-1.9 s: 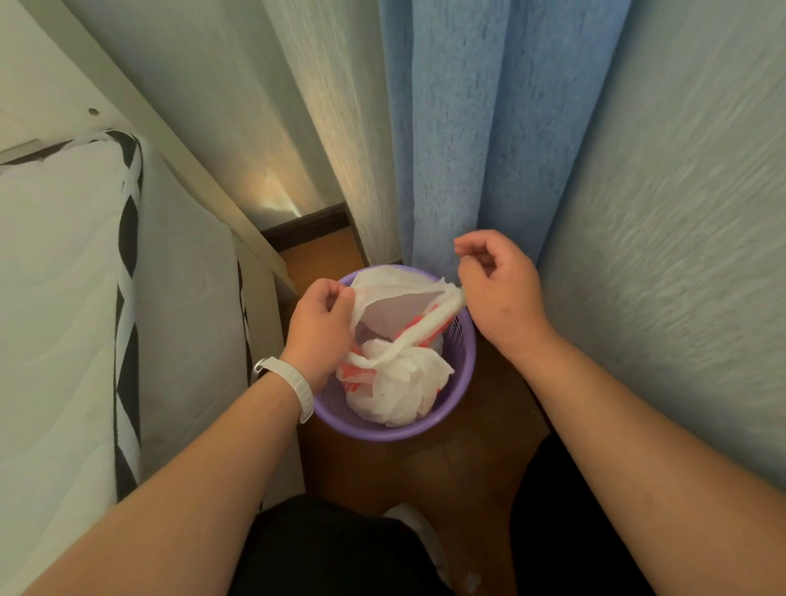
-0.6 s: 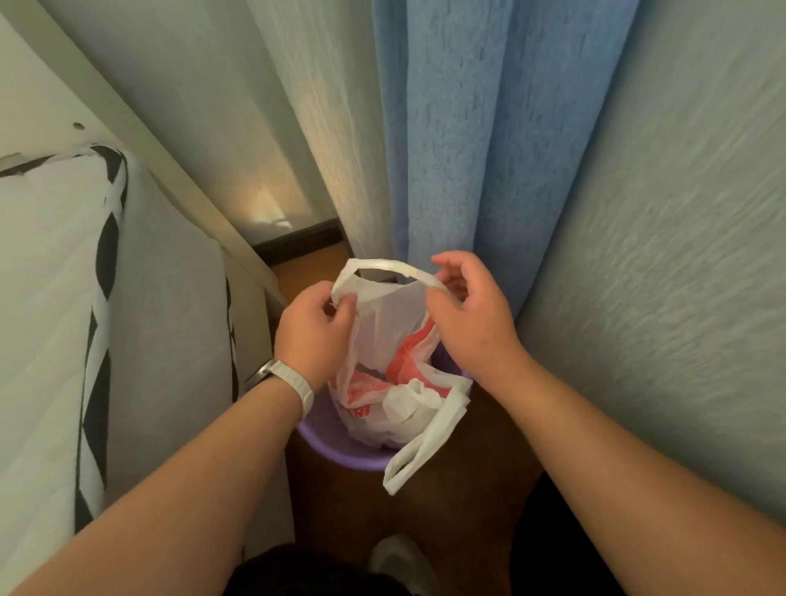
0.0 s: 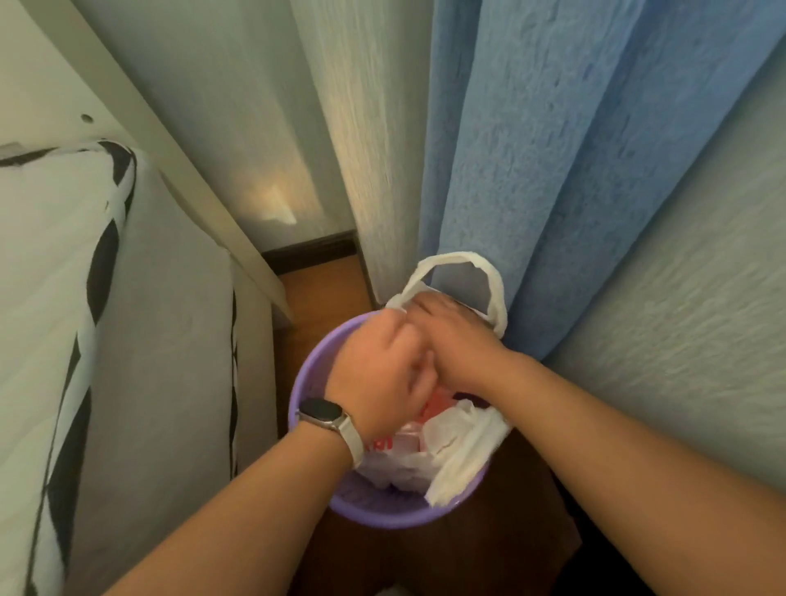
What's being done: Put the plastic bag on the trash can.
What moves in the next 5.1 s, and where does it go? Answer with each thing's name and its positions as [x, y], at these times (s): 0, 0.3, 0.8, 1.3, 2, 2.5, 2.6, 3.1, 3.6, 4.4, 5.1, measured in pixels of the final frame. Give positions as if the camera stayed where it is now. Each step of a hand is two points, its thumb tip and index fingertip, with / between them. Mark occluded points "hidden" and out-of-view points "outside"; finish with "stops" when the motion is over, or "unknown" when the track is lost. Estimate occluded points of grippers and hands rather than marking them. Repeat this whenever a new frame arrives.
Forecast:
white plastic bag with red print: [430, 424] [417, 395] [407, 397] [400, 411] [393, 437] [399, 399] [399, 396] [404, 397] [404, 395] [403, 403] [409, 402]
left hand: [429, 350]/[419, 349] [389, 349]/[383, 330] [348, 362]/[350, 333] [377, 407]/[392, 386] [368, 581]/[361, 493] [340, 482]/[347, 425] [341, 479]/[349, 424] [332, 387]/[311, 371] [296, 379]/[296, 399] [349, 383]/[324, 343] [395, 411]/[387, 377]
right hand: [405, 354]/[396, 313] [411, 346]/[400, 300] [418, 341]/[417, 333] [436, 375]/[420, 369] [469, 449]/[455, 442] [515, 426]/[513, 425] [510, 425]/[501, 418] [477, 383]/[484, 364] [494, 361]/[505, 378] [457, 387]/[470, 339] [460, 389]/[469, 344]

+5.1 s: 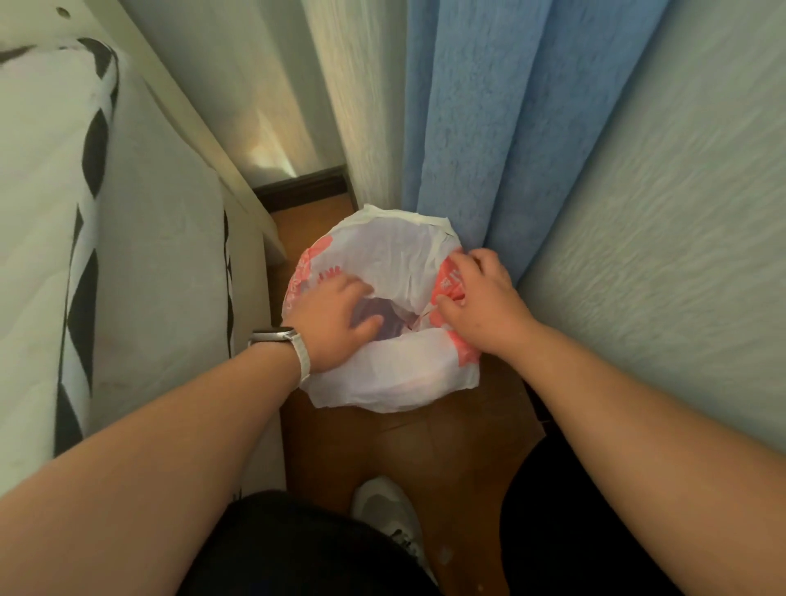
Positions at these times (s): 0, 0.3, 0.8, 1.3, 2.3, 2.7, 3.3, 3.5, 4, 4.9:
white plastic bag with red print: [393, 307] [381, 302] [381, 300] [386, 276] [364, 197] [381, 193] [376, 162] [376, 156] [389, 152] [387, 166]
purple perforated trash can: [386, 317] [386, 317] [382, 322] [387, 354] [336, 311] [363, 288] [359, 275] [354, 274] [349, 262] [351, 272]
left hand: [379, 312]/[373, 287] [399, 363]/[390, 356] [382, 384]/[369, 376] [366, 285]/[363, 283] [346, 169]/[335, 180] [362, 172]/[364, 167] [318, 135]/[321, 138] [308, 129]/[321, 132] [345, 136]/[357, 99] [349, 126]/[339, 138]
right hand: [440, 295]/[450, 256] [414, 358]/[413, 324] [425, 371]/[422, 363] [414, 291]/[414, 290] [385, 189]/[394, 171] [407, 184]/[421, 171] [448, 159]/[460, 160] [450, 153]/[458, 158] [446, 153]/[455, 160] [439, 152]/[448, 126]

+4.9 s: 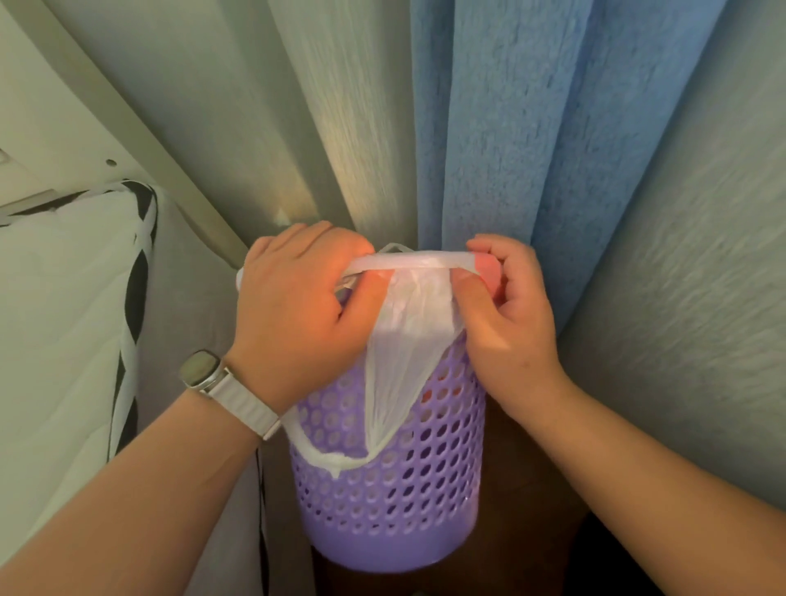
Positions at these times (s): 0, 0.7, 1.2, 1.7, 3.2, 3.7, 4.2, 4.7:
white plastic bag with red print: [411, 289] [418, 283] [406, 292] [427, 278] [408, 282] [424, 267] [428, 267] [416, 274]
purple perforated trash can: [388, 415] [403, 416] [391, 418] [405, 419] [378, 407] [411, 395] [420, 406] [401, 404]
left hand: [374, 261]/[363, 267] [415, 273]/[403, 266] [388, 272]/[383, 273] [424, 274]/[408, 266] [377, 273]/[372, 268] [360, 256]/[357, 259] [385, 275]/[386, 237] [375, 261]/[368, 269]
right hand: [462, 273]/[467, 244] [436, 284]/[451, 262] [430, 286]/[439, 255] [442, 282]/[444, 268] [433, 284]/[438, 269] [484, 251]/[491, 236] [487, 246]/[497, 242] [453, 266]/[467, 248]

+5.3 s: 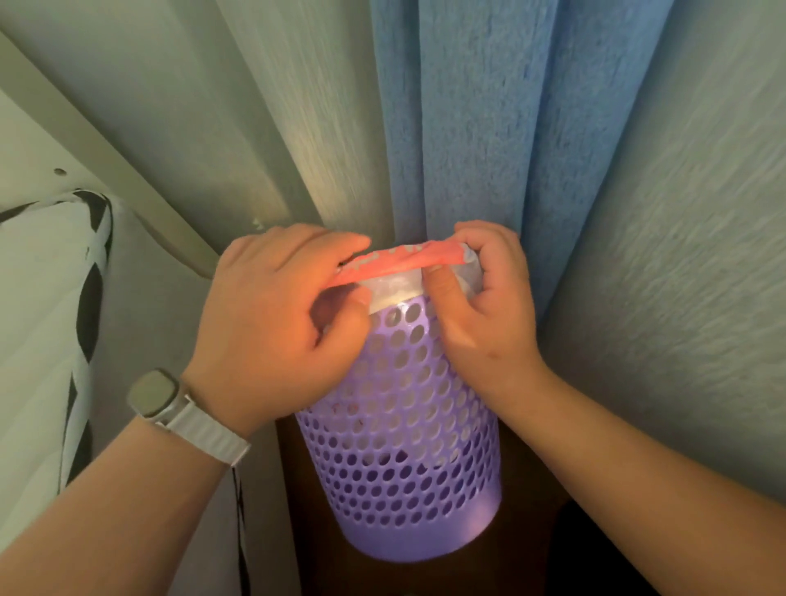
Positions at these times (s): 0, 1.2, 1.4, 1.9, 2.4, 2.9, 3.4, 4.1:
white plastic bag with red print: [393, 273] [405, 261] [395, 266] [396, 272] [389, 278] [391, 280] [397, 264] [389, 271]
purple perforated trash can: [399, 408] [384, 412] [380, 414] [383, 409] [382, 415] [384, 410] [390, 418] [386, 413]
left hand: [359, 282]/[358, 249] [381, 278]/[374, 243] [373, 270]/[365, 260] [339, 257]/[328, 271] [359, 267]/[351, 267] [338, 255]/[332, 265] [378, 276]/[378, 242] [342, 258]/[341, 270]
right hand: [434, 257]/[443, 249] [422, 262]/[430, 252] [404, 266]/[413, 258] [433, 256]/[447, 247] [397, 271]/[417, 256] [442, 255]/[449, 228] [410, 260]/[424, 248] [430, 266]/[441, 243]

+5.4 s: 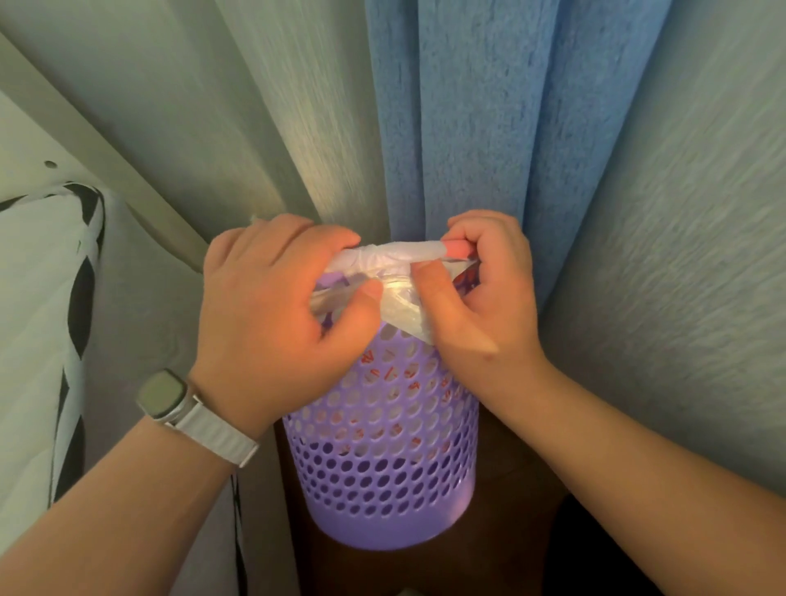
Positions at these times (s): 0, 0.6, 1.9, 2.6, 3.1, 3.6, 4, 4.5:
white plastic bag with red print: [395, 278] [391, 286] [385, 261] [384, 255] [384, 266] [391, 262] [392, 262] [386, 269]
purple perforated trash can: [383, 403] [375, 403] [372, 391] [376, 389] [365, 388] [401, 402] [393, 403] [381, 398]
left hand: [363, 272]/[348, 250] [348, 262]/[334, 268] [332, 264]/[335, 263] [318, 261]/[321, 257] [360, 265]/[309, 284] [354, 266]/[318, 294] [355, 263]/[346, 248] [347, 266]/[350, 262]
right hand: [429, 257]/[441, 246] [435, 262]/[434, 231] [429, 263]/[434, 242] [434, 278]/[424, 276] [421, 270]/[436, 258] [433, 249]/[437, 244] [421, 255]/[431, 252] [404, 271]/[413, 245]

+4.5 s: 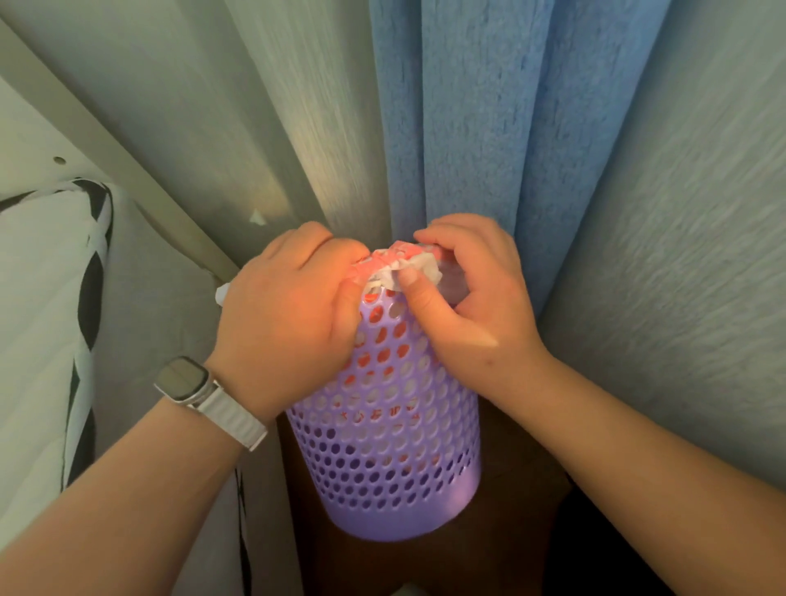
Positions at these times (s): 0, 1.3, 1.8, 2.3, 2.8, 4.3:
white plastic bag with red print: [391, 265] [395, 268] [398, 270] [387, 275] [399, 267] [384, 281]
left hand: [353, 262]/[355, 259] [352, 267]/[357, 258] [372, 262]/[379, 256] [352, 251]/[359, 253] [377, 264]/[375, 236] [356, 265]/[365, 264]
right hand: [409, 268]/[417, 242] [434, 253]/[441, 255] [397, 262]/[411, 263] [411, 261]/[420, 245] [406, 259]/[422, 267] [411, 276]/[421, 250]

